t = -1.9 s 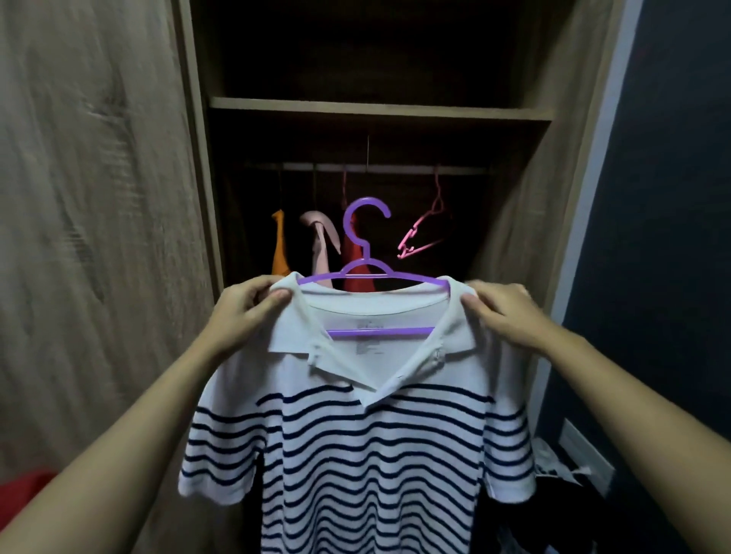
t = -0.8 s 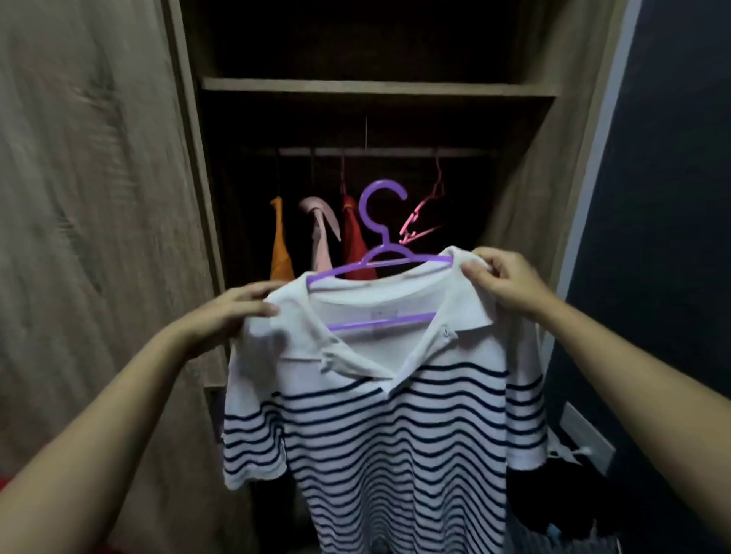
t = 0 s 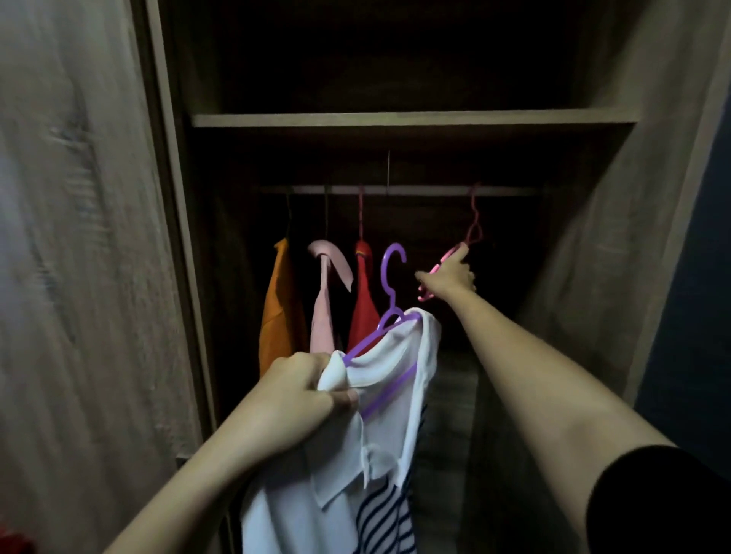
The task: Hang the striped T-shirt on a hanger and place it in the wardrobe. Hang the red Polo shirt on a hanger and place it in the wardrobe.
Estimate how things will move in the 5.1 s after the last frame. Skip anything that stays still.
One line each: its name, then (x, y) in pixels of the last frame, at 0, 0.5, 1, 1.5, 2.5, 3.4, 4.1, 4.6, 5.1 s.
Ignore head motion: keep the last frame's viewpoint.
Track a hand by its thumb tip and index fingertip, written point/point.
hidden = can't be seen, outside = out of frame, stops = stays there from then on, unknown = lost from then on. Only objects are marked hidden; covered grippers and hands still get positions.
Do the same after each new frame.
white striped T-shirt: (348, 474) (390, 405) (453, 351) (449, 354) (419, 352) stops
purple plastic hanger: (391, 321) (410, 272) (423, 205) (411, 204) hidden hidden hidden hidden hidden
pink plastic hanger: (457, 251) (480, 249) (498, 248) (500, 250) (483, 275) stops
red polo shirt with white trim: (14, 539) (14, 539) (14, 539) (14, 539) (14, 539) outside outside outside outside
left hand: (358, 389)/(351, 381) (402, 305)/(395, 324) (433, 239)/(433, 242) (458, 258)/(433, 257) (184, 427)/(185, 405) outside outside (182, 451)/(157, 405) (244, 415)/(257, 395)
right hand: (419, 275)/(464, 248) (479, 290)/(494, 260) (517, 288)/(522, 245) (521, 292)/(522, 248) (272, 445)/(276, 402) outside outside (267, 504)/(278, 485) (332, 552)/(320, 519)

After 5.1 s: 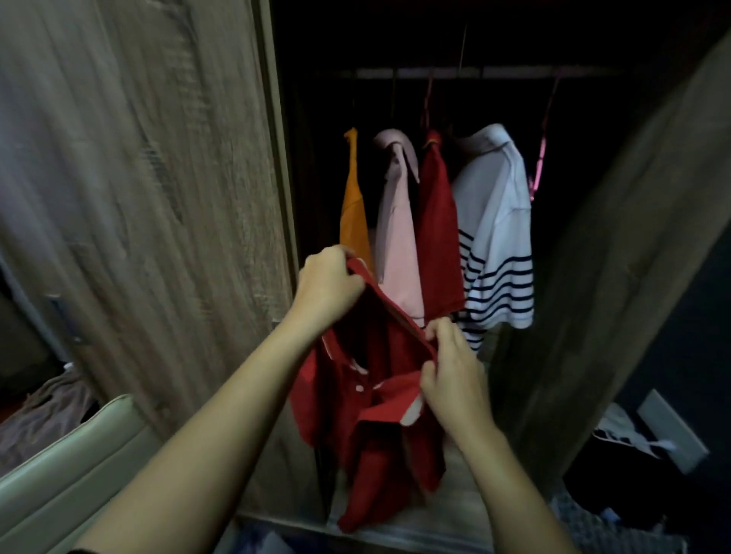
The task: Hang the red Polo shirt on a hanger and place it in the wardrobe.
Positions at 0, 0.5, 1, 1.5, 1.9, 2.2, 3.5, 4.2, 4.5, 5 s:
pink plastic hanger: (540, 160) (540, 160) (540, 160) (540, 160) (540, 160) (540, 160) (523, 176) (447, 319) (435, 319) (426, 285)
red polo shirt with white trim: (375, 406) (386, 420) (430, 417) (502, 427) (542, 378) (630, 335) (578, 350) (517, 455) (469, 492) (471, 501)
left hand: (355, 268)/(360, 256) (306, 298)/(315, 292) (364, 272)/(370, 262) (397, 285)/(413, 277) (471, 247)/(483, 250) (569, 130)/(580, 158) (484, 197)/(495, 198) (410, 337)/(419, 328) (391, 336)/(397, 324) (400, 446)/(384, 411)
right hand: (430, 366)/(422, 343) (479, 355)/(444, 313) (536, 325)/(510, 313) (592, 330)/(551, 309) (682, 281)/(634, 260) (688, 216)/(652, 198) (614, 260)/(593, 245) (495, 322)/(474, 295) (492, 314)/(492, 291) (483, 299)/(491, 283)

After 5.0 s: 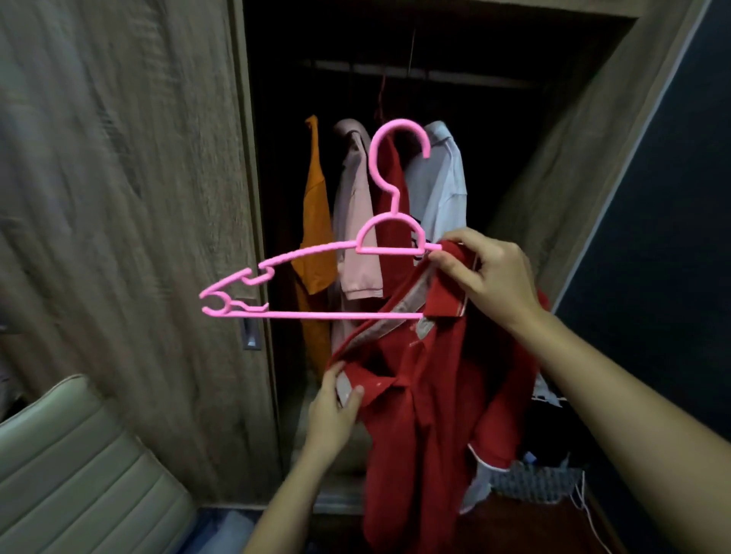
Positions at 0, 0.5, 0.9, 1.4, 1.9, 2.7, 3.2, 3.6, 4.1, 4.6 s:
pink plastic hanger: (388, 247) (442, 316) (421, 323) (373, 341) (342, 325) (382, 281) (383, 284) (452, 249) (530, 218) (540, 151)
red polo shirt with white trim: (428, 400) (404, 445) (382, 436) (366, 467) (339, 454) (380, 419) (381, 415) (420, 369) (492, 333) (523, 253)
left hand: (365, 390)/(350, 366) (293, 377)/(306, 364) (257, 335)/(271, 326) (327, 377)/(308, 339) (271, 346)/(274, 340) (240, 350)/(241, 344) (254, 327)/(275, 292) (377, 296)/(357, 303) (454, 223)/(440, 227) (485, 175)/(477, 145)
right hand: (435, 251)/(439, 242) (482, 318)/(479, 319) (454, 322)/(463, 325) (413, 344)/(418, 337) (455, 350)/(446, 327) (472, 293)/(473, 294) (470, 294)/(467, 297) (431, 273)/(432, 264) (493, 236)/(497, 243) (534, 178)/(537, 152)

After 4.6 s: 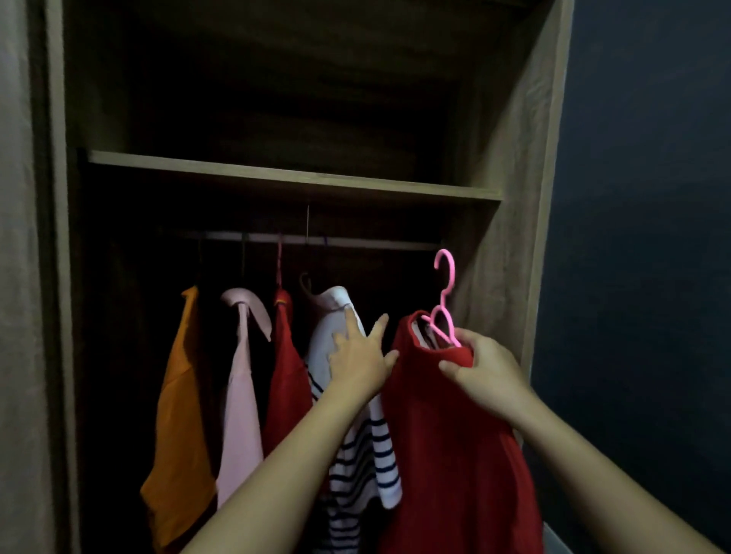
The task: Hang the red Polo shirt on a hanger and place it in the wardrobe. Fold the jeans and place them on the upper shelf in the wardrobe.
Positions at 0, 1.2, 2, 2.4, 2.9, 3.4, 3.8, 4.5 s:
pink plastic hanger: (443, 330) (383, 278) hidden hidden hidden hidden hidden hidden
red polo shirt with white trim: (455, 457) (405, 382) outside hidden hidden hidden hidden hidden
left hand: (393, 349)/(380, 315) (375, 344)/(375, 308) unknown
right hand: (443, 363)/(441, 330) (391, 299)/(395, 294) outside unknown

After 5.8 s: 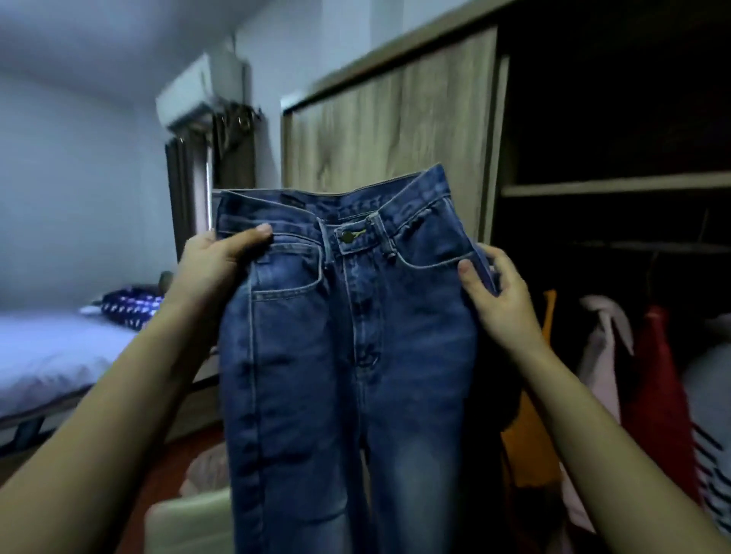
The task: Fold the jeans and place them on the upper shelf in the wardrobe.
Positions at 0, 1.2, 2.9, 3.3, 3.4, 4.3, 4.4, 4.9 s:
blue jeans: (356, 371) (368, 379) hidden hidden (413, 523) (399, 444) (402, 456) (374, 446)
left hand: (272, 235)/(279, 237) (354, 197)/(368, 210) unknown
right hand: (457, 267)/(461, 250) (438, 248)/(451, 219) unknown

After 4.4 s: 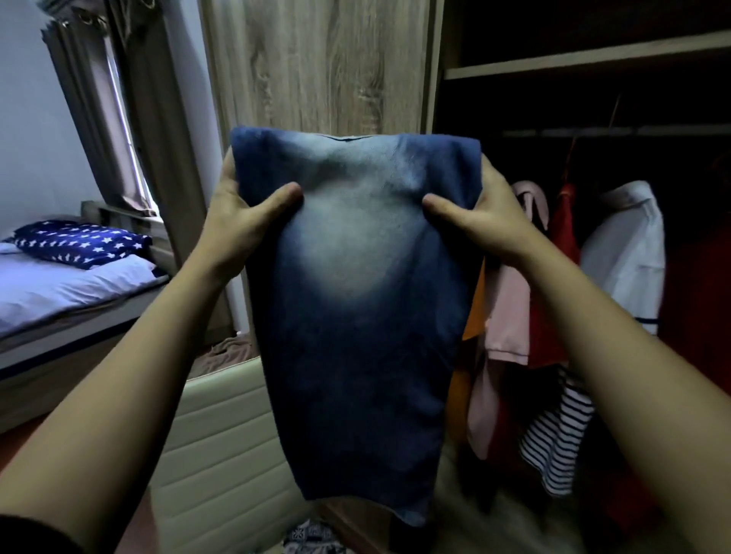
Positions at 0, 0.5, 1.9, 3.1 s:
blue jeans: (356, 314) (332, 307) (337, 364) (345, 335)
left hand: (293, 191)/(268, 148) (268, 142)/(258, 114) (283, 251)/(266, 224) (284, 218)/(275, 206)
right hand: (424, 195)/(442, 149) (399, 286)/(399, 270) (401, 283)/(401, 258) (426, 264)/(436, 244)

